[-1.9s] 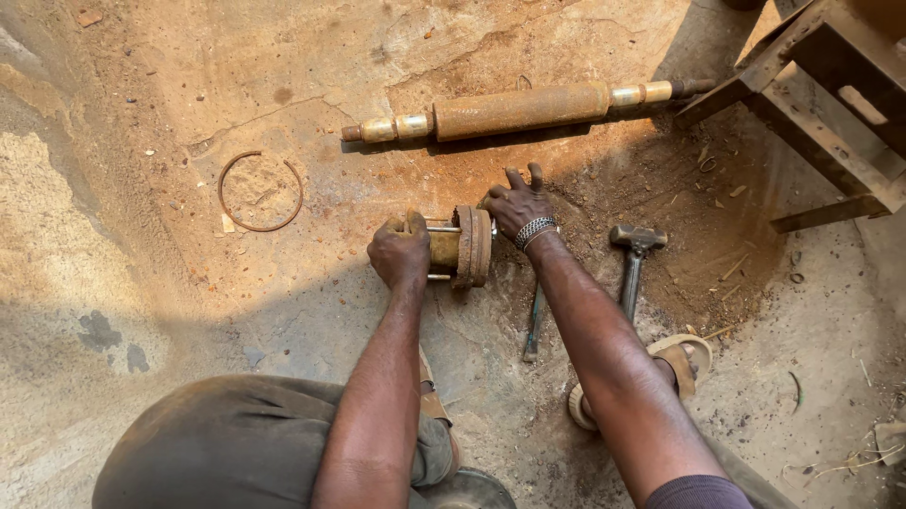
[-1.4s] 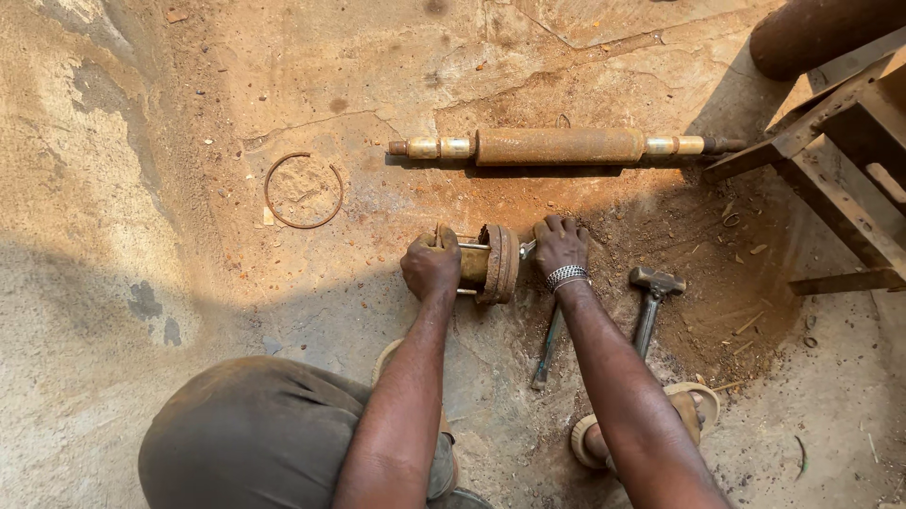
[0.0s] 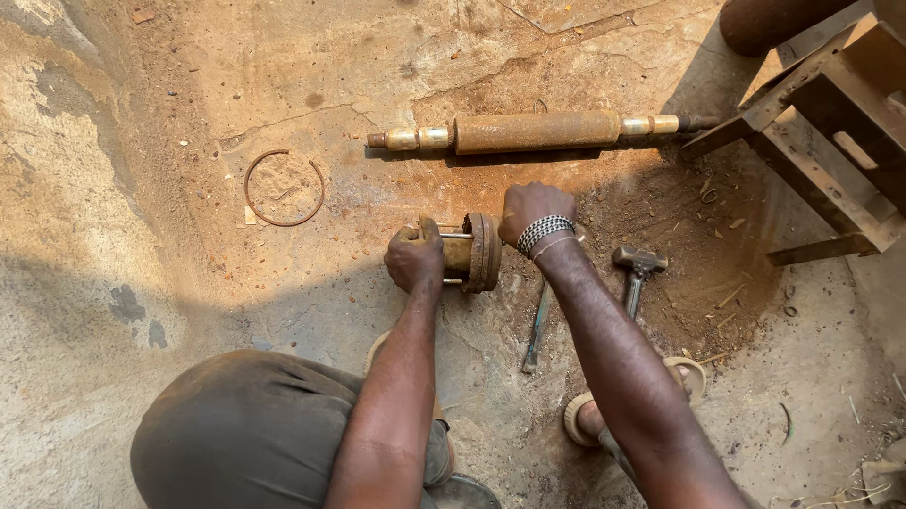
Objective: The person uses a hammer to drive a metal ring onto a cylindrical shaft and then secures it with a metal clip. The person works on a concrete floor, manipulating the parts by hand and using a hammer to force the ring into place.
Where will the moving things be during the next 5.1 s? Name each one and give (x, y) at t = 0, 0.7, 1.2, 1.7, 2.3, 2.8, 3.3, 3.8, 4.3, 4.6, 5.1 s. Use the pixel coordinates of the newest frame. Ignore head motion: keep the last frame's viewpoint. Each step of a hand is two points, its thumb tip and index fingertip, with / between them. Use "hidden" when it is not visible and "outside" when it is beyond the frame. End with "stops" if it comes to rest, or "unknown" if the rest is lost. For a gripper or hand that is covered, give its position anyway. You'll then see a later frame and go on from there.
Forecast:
small steel wrench: hidden (504, 264) (505, 254) (538, 264) (510, 247) (518, 280) (524, 304) (515, 304) (515, 304) (516, 284) (533, 240)
right hand: (522, 216)/(531, 230) (507, 307)/(522, 273) (513, 282)/(507, 246) (540, 278)/(542, 268) (522, 233)/(538, 240) (514, 234)/(521, 243) (530, 324)/(534, 315) (507, 234)/(505, 250) (520, 249)/(518, 247) (513, 303)/(525, 296) (552, 250)/(545, 243)

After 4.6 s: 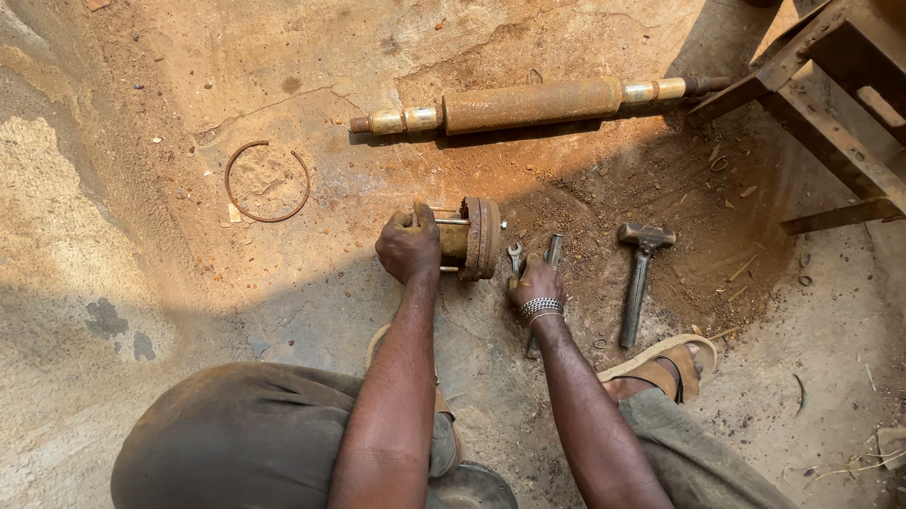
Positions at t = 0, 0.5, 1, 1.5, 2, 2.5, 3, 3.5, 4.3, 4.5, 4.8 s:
small steel wrench: (517, 262) (531, 218) (500, 222) (508, 238) (527, 217) (518, 208) (503, 220) (497, 224) (517, 215) (518, 213) (535, 234)
right hand: (514, 281)/(527, 273) (552, 227)/(545, 219) (500, 204)/(516, 193) (516, 278)/(516, 250) (516, 224)/(509, 234) (506, 217)/(508, 231) (520, 215)/(524, 214) (516, 199)/(519, 207) (507, 217)/(506, 230) (501, 219)/(504, 226) (511, 244)/(517, 244)

